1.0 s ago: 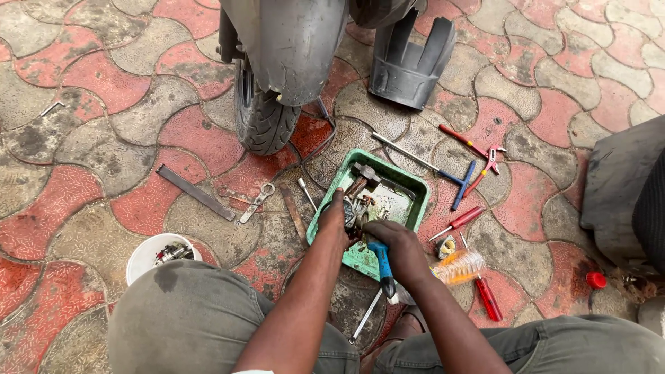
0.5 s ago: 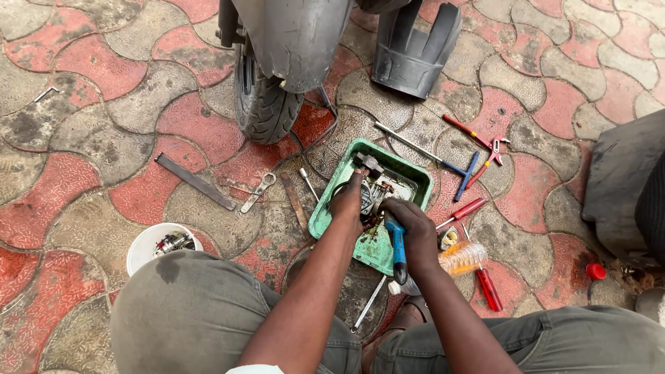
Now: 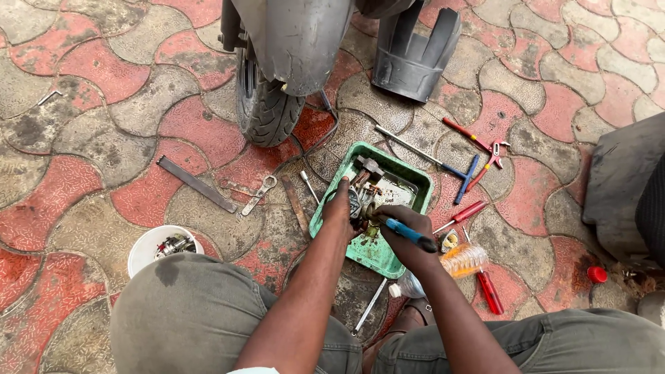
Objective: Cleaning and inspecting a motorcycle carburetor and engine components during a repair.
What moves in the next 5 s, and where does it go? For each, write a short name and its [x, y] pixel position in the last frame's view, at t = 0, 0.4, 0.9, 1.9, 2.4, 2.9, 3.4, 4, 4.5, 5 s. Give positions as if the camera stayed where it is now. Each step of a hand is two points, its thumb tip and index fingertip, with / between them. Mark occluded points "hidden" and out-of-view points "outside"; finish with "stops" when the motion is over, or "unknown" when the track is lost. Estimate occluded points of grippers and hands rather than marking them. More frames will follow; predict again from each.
metal carburetor: [361, 207] [365, 209] [359, 208] [359, 205] [360, 210] [352, 200] [354, 199] [373, 201] [376, 196] [366, 196]
blue-handled paintbrush: [401, 229] [410, 224] [394, 230] [399, 221] [406, 218] [384, 224] [443, 204] [472, 217] [459, 220] [449, 215]
left hand: [347, 177]/[348, 200] [346, 179]/[346, 200] [347, 176]/[347, 197] [341, 178]/[350, 196] [343, 180]/[350, 202] [345, 172]/[360, 195] [338, 177]/[355, 193] [365, 167]/[387, 180] [350, 161]/[383, 187] [375, 185]/[363, 188]
right hand: [381, 224]/[378, 212] [388, 210]/[387, 200] [380, 225]/[378, 212] [384, 213]/[385, 201] [385, 212]/[386, 199] [378, 217]/[373, 203] [418, 196]/[422, 184] [440, 200]/[439, 197] [422, 207]/[429, 197] [411, 212]/[415, 200]

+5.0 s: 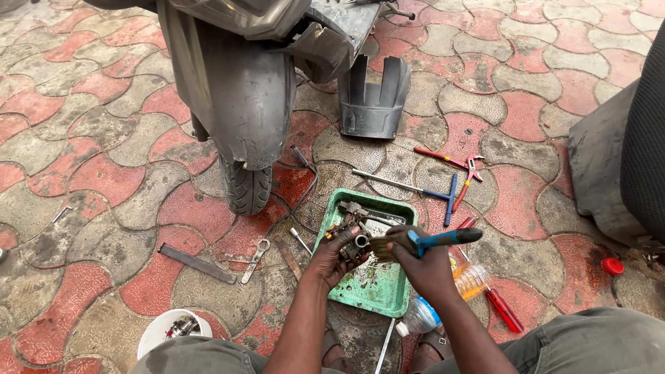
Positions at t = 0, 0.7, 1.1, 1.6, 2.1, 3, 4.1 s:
metal carburetor: [350, 240] [360, 250] [356, 239] [356, 224] [350, 230] [360, 244] [357, 236]
blue-handled paintbrush: [424, 242] [419, 241] [418, 240] [427, 240] [404, 253] [380, 286] [415, 251]
left hand: [353, 229]/[348, 232] [358, 229]/[349, 230] [351, 221]/[358, 237] [353, 223]/[340, 222] [333, 210]/[350, 220] [350, 227]/[351, 233] [348, 221]/[350, 228]
right hand: [388, 247]/[390, 235] [389, 237]/[393, 222] [381, 247]/[382, 232] [380, 241]/[387, 222] [372, 248]/[372, 229] [374, 263]/[361, 251] [384, 244]/[386, 228]

